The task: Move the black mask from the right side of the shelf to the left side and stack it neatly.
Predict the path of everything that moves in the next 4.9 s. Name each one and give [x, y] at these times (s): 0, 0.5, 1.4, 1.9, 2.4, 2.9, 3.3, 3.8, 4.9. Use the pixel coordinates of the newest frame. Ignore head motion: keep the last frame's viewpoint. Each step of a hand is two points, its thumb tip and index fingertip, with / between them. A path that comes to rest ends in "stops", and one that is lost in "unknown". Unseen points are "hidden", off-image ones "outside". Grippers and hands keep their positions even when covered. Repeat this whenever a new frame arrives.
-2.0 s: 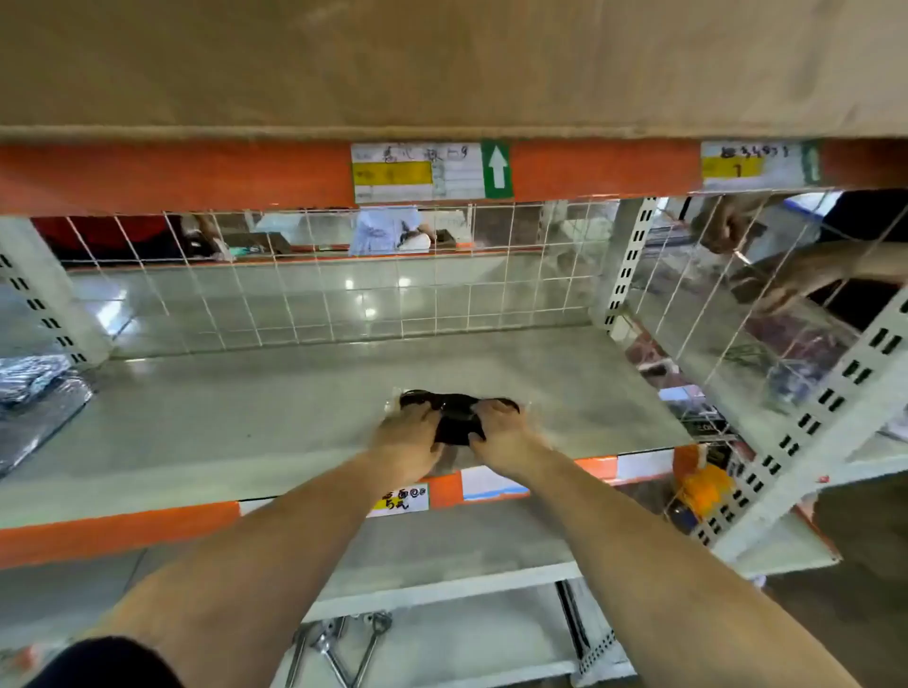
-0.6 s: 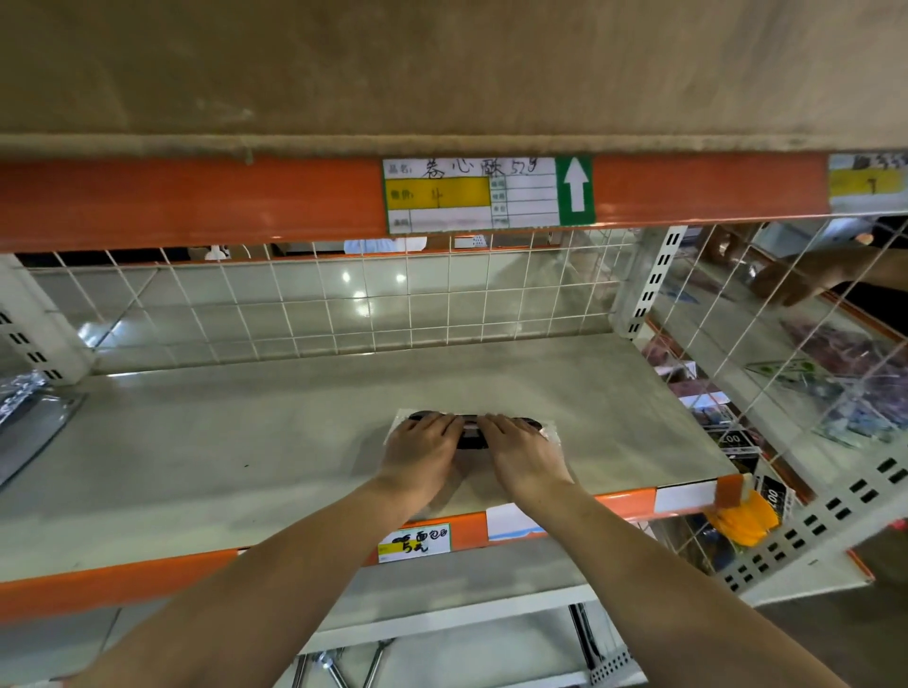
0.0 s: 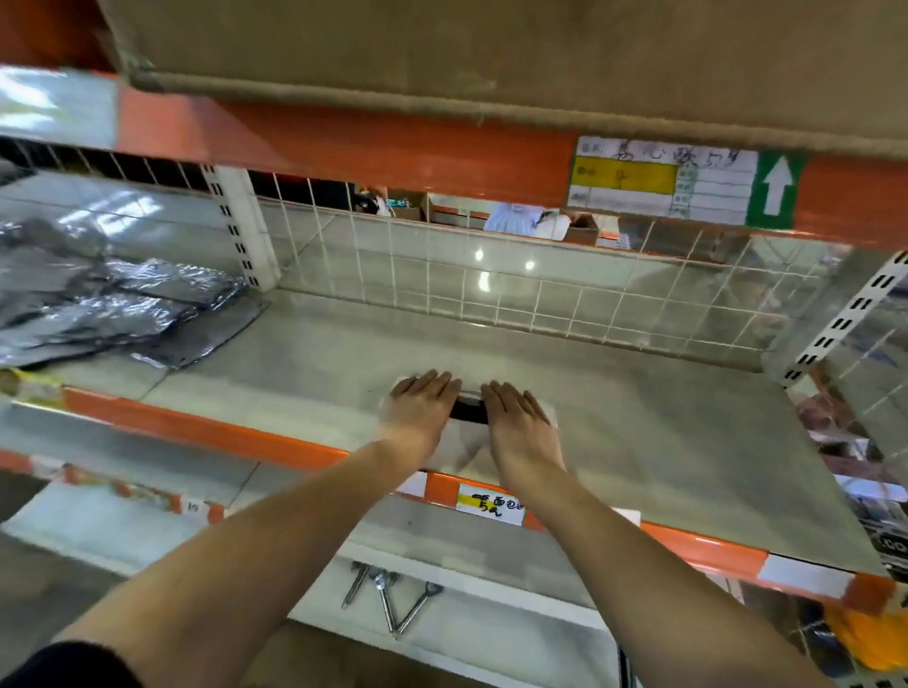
black mask in clear wrapper: [470, 409] [286, 399] outside outside outside outside outside outside outside
left hand: [436, 408]/[457, 368] [251, 411]/[268, 394] outside outside outside outside outside outside outside
right hand: [499, 409]/[488, 368] [312, 408]/[289, 364] [3, 393]/outside outside outside outside outside outside outside

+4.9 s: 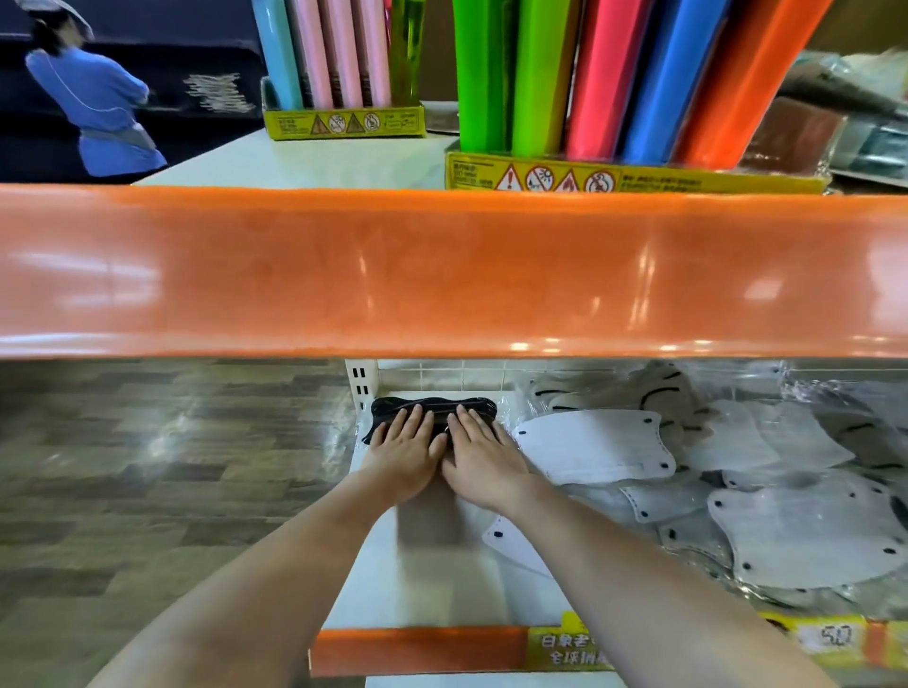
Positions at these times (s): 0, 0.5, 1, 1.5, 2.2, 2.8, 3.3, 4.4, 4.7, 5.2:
white mask with black ear loops in wrapper: [809, 532] [809, 532] [809, 532] [809, 532] [809, 532] [751, 530] [735, 470] [664, 445] [645, 458] [695, 462]
left hand: [437, 436]/[428, 407] [447, 432]/[436, 404] [524, 489]/[513, 474] [592, 514]/[580, 474] [721, 533]/[699, 500] [768, 524]/[764, 500] [785, 480]/[748, 490] [660, 434]/[661, 419] [626, 471]/[624, 442] [723, 506]/[717, 460]
right hand: [443, 447]/[452, 408] [456, 444]/[456, 408] [549, 467]/[544, 425] [590, 490]/[610, 447] [743, 526]/[749, 499] [768, 534]/[791, 529] [849, 438]/[828, 433] [754, 495]/[723, 449] [660, 544]/[648, 508] [800, 523]/[787, 503]

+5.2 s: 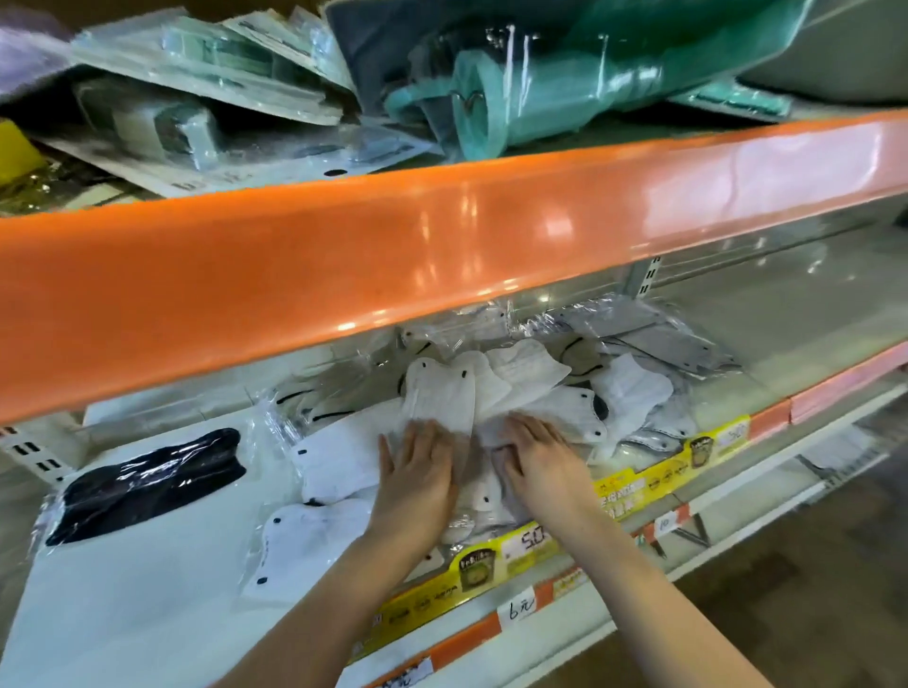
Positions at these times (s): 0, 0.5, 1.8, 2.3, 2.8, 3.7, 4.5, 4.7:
black mask in clear wrapper: hidden hidden [551, 408] [536, 415] [630, 358] [537, 370] [343, 449] [295, 476]
white mask with black ear loops in wrapper: [546, 418] [571, 415] [556, 372] [542, 368] [564, 400] [549, 443] stops
left hand: [449, 458]/[445, 417] [573, 461]/[545, 407] [526, 395]/[531, 414] [518, 396]/[528, 410] [591, 434]/[555, 382] [543, 366]/[553, 356] [304, 455]/[242, 409] [248, 526]/[275, 482]
right hand: [507, 452]/[506, 434] [599, 431]/[587, 398] [561, 414]/[597, 363] [582, 421]/[571, 376] [684, 326]/[667, 317] [602, 372]/[591, 353] [424, 468]/[390, 422] [340, 467]/[305, 423]

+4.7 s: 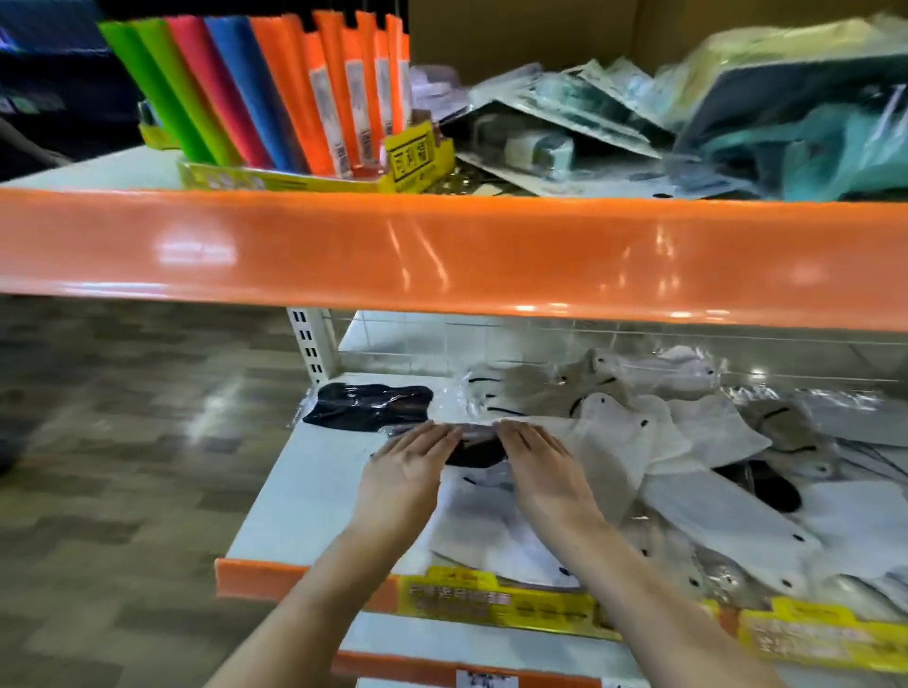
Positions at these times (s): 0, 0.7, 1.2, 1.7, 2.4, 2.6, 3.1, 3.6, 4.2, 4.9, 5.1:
black mask in clear wrapper: [468, 445] [380, 413] [372, 413] stops
black mask in clear wrapper: hidden hidden hidden hidden hidden hidden hidden hidden [731, 453] [854, 422] [858, 411]
left hand: [431, 466]/[456, 441] [332, 429]/[366, 389] [366, 427]/[372, 394] [375, 430]/[372, 396] [438, 433]/[447, 419] [534, 449]/[536, 433] [728, 527]/[706, 495] [728, 532]/[708, 506] [730, 506]/[713, 468] [707, 462]/[704, 444] [752, 427]/[751, 437]
right hand: [510, 452]/[494, 403] [409, 418]/[399, 392] [392, 428]/[405, 398] [387, 435]/[405, 402] [461, 424]/[459, 401] [544, 436]/[544, 405] [731, 485]/[728, 461] [740, 476]/[789, 468] [726, 456]/[760, 419] outside outside

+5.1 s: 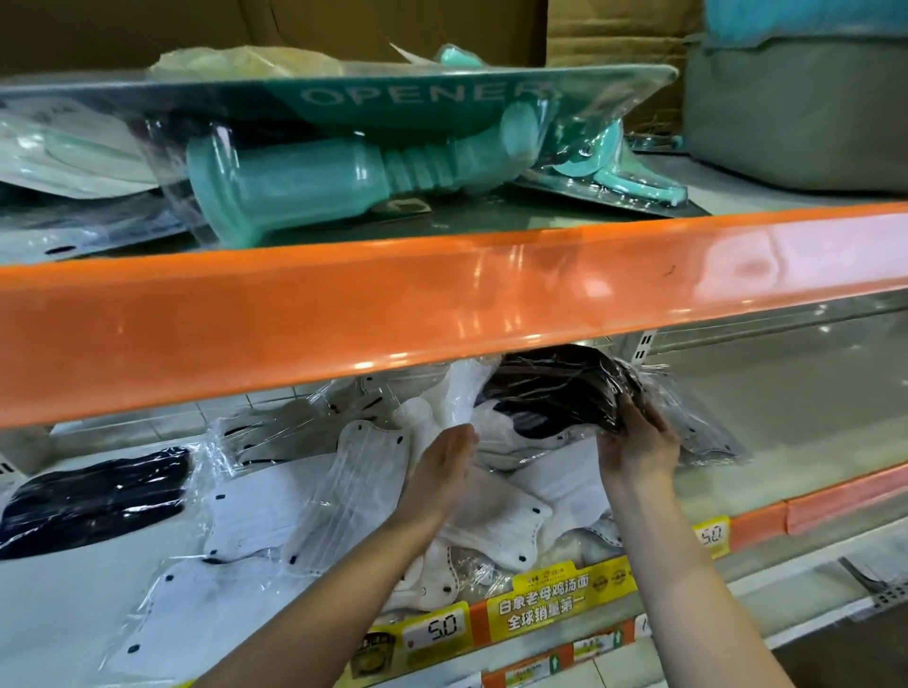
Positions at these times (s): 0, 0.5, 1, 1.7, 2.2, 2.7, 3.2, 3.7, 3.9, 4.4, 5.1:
black mask in clear wrapper: [546, 400] [589, 423] [453, 435] [388, 489] [323, 481] [305, 475] [205, 550] [114, 516] [78, 524] [98, 512] [95, 496]
black mask in clear wrapper: [565, 383] [597, 390] [483, 407] [477, 459] [497, 454] stops
black mask in clear wrapper: [565, 390] [598, 400] [490, 421] [482, 442] [499, 435] stops
left hand: [476, 423]/[486, 428] [492, 417]/[503, 422] [461, 408]/[443, 395] [345, 443]/[359, 453] [253, 457]/[269, 441] [265, 479]/[257, 458] [194, 523]/[200, 519] [18, 637]/[80, 543] outside/[49, 532] [83, 537]/[77, 493] [73, 525]/[74, 482]
right hand: [614, 400]/[622, 388] [652, 427]/[664, 419] [531, 457]/[567, 431] [505, 455]/[519, 444] [368, 460]/[380, 416] [312, 434]/[316, 445] [265, 546]/[259, 500] [150, 567]/[126, 509] [110, 549]/[95, 528] [138, 560]/[138, 534] [98, 532]/[125, 489]

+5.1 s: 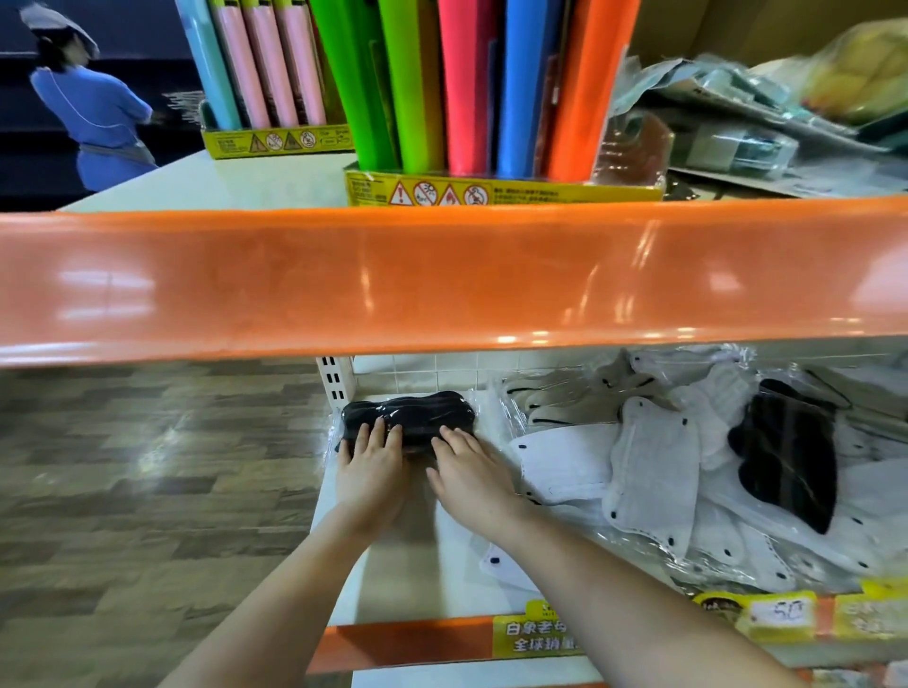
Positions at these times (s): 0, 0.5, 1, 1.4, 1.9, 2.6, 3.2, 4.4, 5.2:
black mask in clear wrapper: [787, 454] [787, 454] [787, 454] [778, 449] [769, 446] [657, 482] [545, 449] [409, 435] [414, 436]
left hand: [402, 449]/[393, 414] [530, 455]/[524, 430] [765, 508]/[745, 496] [753, 484]/[748, 456] [752, 487]/[755, 469] [652, 471]/[654, 485] [518, 478]/[527, 462] [389, 457]/[403, 423] [392, 451]/[381, 406]
right hand: [429, 458]/[435, 426] [546, 460]/[536, 431] [745, 485]/[784, 438] [766, 544]/[770, 485] [793, 526]/[769, 508] [728, 484]/[710, 466] [581, 476]/[571, 447] [426, 461]/[428, 416] [425, 463]/[438, 415]

